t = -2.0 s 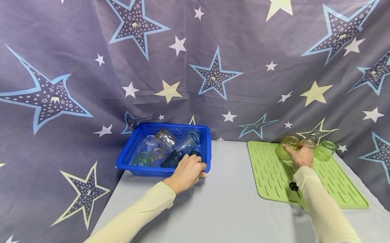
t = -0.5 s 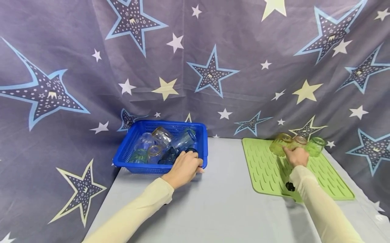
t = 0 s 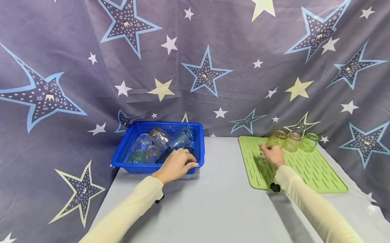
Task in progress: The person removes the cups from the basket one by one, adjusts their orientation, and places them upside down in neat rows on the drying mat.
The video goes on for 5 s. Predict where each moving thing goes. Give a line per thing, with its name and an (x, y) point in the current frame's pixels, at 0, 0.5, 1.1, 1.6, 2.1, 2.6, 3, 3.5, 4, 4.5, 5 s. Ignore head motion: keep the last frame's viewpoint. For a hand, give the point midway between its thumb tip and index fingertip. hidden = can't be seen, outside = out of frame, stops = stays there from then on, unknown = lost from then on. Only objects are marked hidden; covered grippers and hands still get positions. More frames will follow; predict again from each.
pale green glass cup: (136, 157) (136, 157) (136, 157) (136, 157) (140, 157) (137, 157) (136, 155) (145, 147) (166, 150) (181, 152) (192, 152)
left hand: (192, 163) (177, 149) (149, 141) (136, 149) (132, 157) (125, 150) (123, 149) (131, 143) (152, 148) (167, 150) (177, 152)
right hand: (255, 145) (221, 155) (195, 163) (195, 163) (196, 164) (195, 163) (195, 163) (195, 164) (196, 162) (191, 150) (194, 148)

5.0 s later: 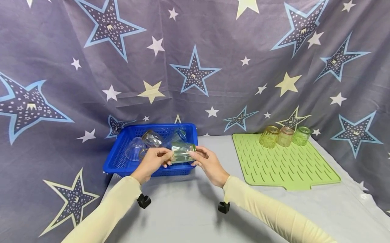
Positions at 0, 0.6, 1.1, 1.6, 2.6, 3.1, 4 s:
pale green glass cup: (183, 153) (201, 143) (214, 141) (227, 140) (247, 139) stops
left hand: (170, 153) (186, 166) stops
right hand: (187, 149) (204, 138) (215, 136) (225, 134) (245, 131) (246, 131) (243, 134)

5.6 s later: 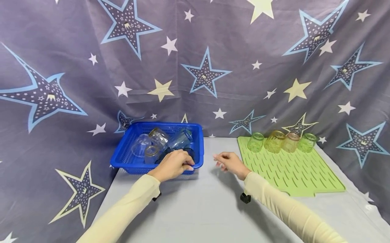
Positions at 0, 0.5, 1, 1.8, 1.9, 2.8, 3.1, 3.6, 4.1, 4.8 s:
clear glass cup: (141, 145) (141, 145) (142, 145) (144, 144) (144, 145) (141, 146) (138, 140) (147, 135) (167, 136) (194, 147)
left hand: (189, 166) (177, 159) (147, 148) (134, 145) (135, 144) (130, 138) (125, 134) (131, 130) (153, 135) (179, 145)
right hand: (209, 157) (194, 164) (194, 164) (196, 164) (195, 165) (195, 164) (195, 164) (195, 164) (197, 164) (198, 147)

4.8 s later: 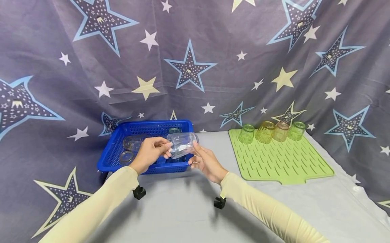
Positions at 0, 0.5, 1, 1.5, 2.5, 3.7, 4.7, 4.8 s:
clear glass cup: (182, 145) (193, 144) (207, 141) (226, 144) (267, 141) (296, 141) (303, 142) (303, 142)
left hand: (167, 144) (179, 153) (186, 163) stops
right hand: (186, 144) (195, 142) (210, 140) (229, 139) (269, 138) (297, 139) (306, 140) (306, 140)

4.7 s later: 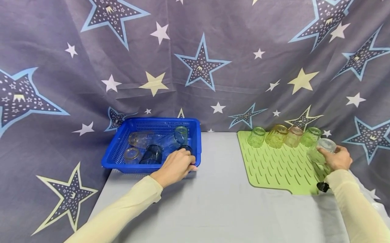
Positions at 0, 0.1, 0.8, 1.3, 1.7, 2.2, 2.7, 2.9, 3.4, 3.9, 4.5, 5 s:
left hand: (191, 166) (191, 166) (191, 166) (191, 166) (191, 166) (186, 166) (170, 157) (164, 153) (147, 147) (134, 149) (133, 154) (131, 155)
right hand: (322, 148) (322, 148) (323, 151) (334, 140) (304, 137) (269, 144) (229, 162) (215, 166) (194, 167) (192, 165) stops

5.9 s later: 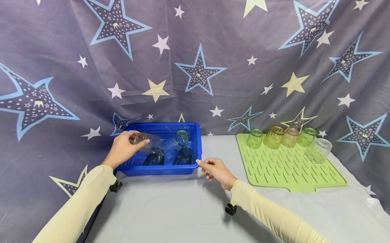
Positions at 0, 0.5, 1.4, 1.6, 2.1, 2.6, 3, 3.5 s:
clear glass cup with amber base: (144, 144) (173, 150) (187, 157) (190, 157) (196, 155) (214, 149) (231, 147) (255, 148)
left hand: (141, 138) (164, 143) (178, 148) (181, 148) (188, 147) (192, 165) stops
right hand: (193, 164) (194, 160) (193, 149) (188, 151) (192, 154) (210, 149) (227, 145) (252, 145)

